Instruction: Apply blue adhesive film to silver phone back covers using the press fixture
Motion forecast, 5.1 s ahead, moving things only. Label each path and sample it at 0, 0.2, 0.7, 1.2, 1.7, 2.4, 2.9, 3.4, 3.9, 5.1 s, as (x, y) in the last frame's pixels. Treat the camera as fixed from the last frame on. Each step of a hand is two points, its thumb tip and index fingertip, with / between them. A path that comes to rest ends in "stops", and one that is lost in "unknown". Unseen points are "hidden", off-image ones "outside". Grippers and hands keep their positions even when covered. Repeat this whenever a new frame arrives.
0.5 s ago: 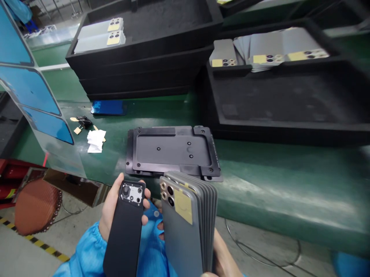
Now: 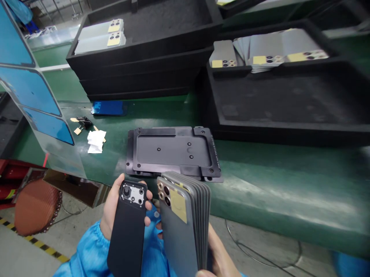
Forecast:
stack of phone back covers: (184, 229) (184, 229) (183, 229) (181, 229) (180, 229) (179, 229) (179, 228) (179, 228) (180, 227) (174, 224)
phone back cover with black inner face: (128, 229) (128, 231) (126, 232) (125, 232) (125, 233) (128, 232) (128, 231) (127, 232) (139, 234) (140, 227)
left hand: (129, 174)/(143, 184) (130, 176)/(142, 187) (129, 177)/(142, 186) (128, 178)/(139, 190) (127, 179)/(137, 196) (129, 179)/(141, 196) (129, 178)/(140, 196) (127, 179)/(138, 197) (118, 186)/(142, 182) (126, 189)/(130, 176)
right hand: (206, 269)/(177, 208) (206, 268)/(175, 204) (202, 267)/(173, 204) (201, 269)/(171, 206) (198, 267)/(169, 205) (198, 266)/(166, 205) (200, 268)/(167, 205) (198, 266)/(165, 206) (194, 266)/(168, 205) (181, 254)/(164, 200)

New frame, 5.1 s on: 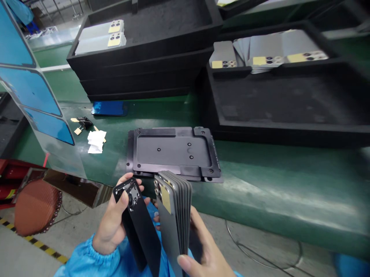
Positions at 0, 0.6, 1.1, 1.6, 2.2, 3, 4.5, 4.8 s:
stack of phone back covers: (174, 225) (143, 217) (181, 233) (188, 232) (183, 229) (180, 229) (184, 226) (183, 226)
phone back cover with black inner face: (140, 227) (129, 216) (127, 224) (122, 233) (125, 231) (123, 232) (134, 238) (141, 236)
left hand: (126, 189)/(130, 176) (137, 204)/(128, 174) (105, 174)/(132, 175) (124, 177)/(135, 184) (129, 176)/(138, 186) (127, 177)/(138, 186) (114, 182)/(144, 187) (115, 185)/(138, 187)
right hand: (181, 254)/(164, 200) (147, 249)/(148, 202) outside/(167, 216) (202, 274)/(170, 210) (200, 261)/(175, 203) (194, 262)/(173, 204) (195, 254)/(173, 205) (195, 257)/(174, 207)

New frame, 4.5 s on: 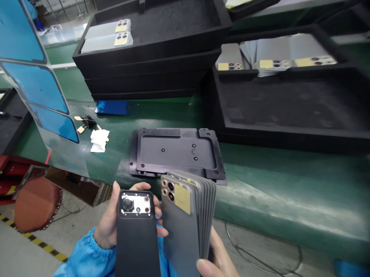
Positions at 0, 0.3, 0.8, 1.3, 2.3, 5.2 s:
stack of phone back covers: (187, 227) (186, 226) (186, 226) (183, 226) (155, 222) (288, 164)
phone back cover with black inner face: (138, 237) (145, 234) (149, 233) (149, 232) (144, 226) hidden
left hand: (118, 180)/(147, 186) (119, 183)/(141, 186) (128, 188)/(140, 184) (128, 191)/(143, 180) (130, 189)/(142, 178) unknown
right hand: (198, 255)/(176, 205) (198, 258)/(176, 207) (203, 257)/(173, 205) (197, 256)/(175, 212) (159, 247)/(164, 203) (64, 143)/(33, 139)

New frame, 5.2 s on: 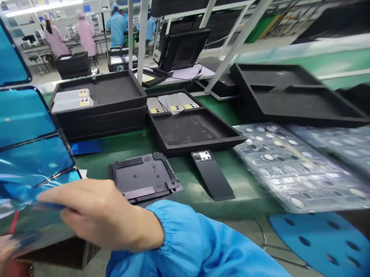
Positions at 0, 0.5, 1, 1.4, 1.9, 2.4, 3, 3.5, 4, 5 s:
silver phone back cover: hidden hidden hidden (211, 166) (221, 171) (156, 194) (152, 175) (150, 176) (149, 177) (148, 179)
blue adhesive film: (38, 192) (146, 171) (142, 176) (140, 173) (144, 171) (144, 170) (144, 170) hidden hidden hidden
right hand: (62, 200)/(36, 204) (152, 177)/(163, 157) (188, 175)/(186, 167) (209, 173)/(220, 168) (228, 177)/(228, 178) (175, 203)/(169, 196) (167, 180)/(169, 170) (163, 180)/(165, 171) (161, 181)/(164, 172) (159, 181)/(165, 175)

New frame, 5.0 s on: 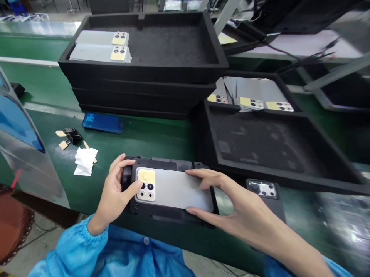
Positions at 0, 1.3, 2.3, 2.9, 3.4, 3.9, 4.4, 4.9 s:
silver phone back cover: (173, 189) (168, 182) (166, 181) (168, 185) (155, 252) outside (129, 238) (126, 238)
blue adhesive film: hidden hidden hidden hidden (160, 258) outside (133, 244) (129, 243)
left hand: (140, 180)/(133, 164) (141, 174)/(128, 164) (141, 173)/(124, 164) (159, 268)/(153, 267) (126, 232)/(161, 214) (159, 247)/(188, 263) (101, 188)/(148, 206) (104, 188)/(147, 206)
right hand: (190, 200)/(201, 194) (188, 190)/(196, 171) (183, 181)/(185, 165) (193, 169)/(188, 171) unknown

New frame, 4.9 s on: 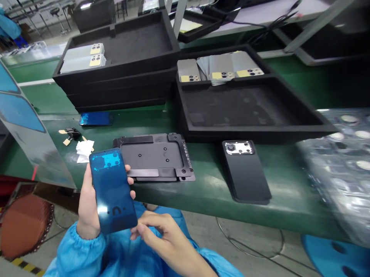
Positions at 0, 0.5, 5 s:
silver phone back cover: (113, 191) (111, 191) (143, 116)
blue adhesive film: (113, 191) (111, 191) (143, 116)
left hand: (95, 161)/(127, 168) (93, 163)/(124, 168) (129, 180)/(128, 162)
right hand: (135, 223)/(129, 243) (135, 219)/(131, 237) (163, 152)/(185, 130)

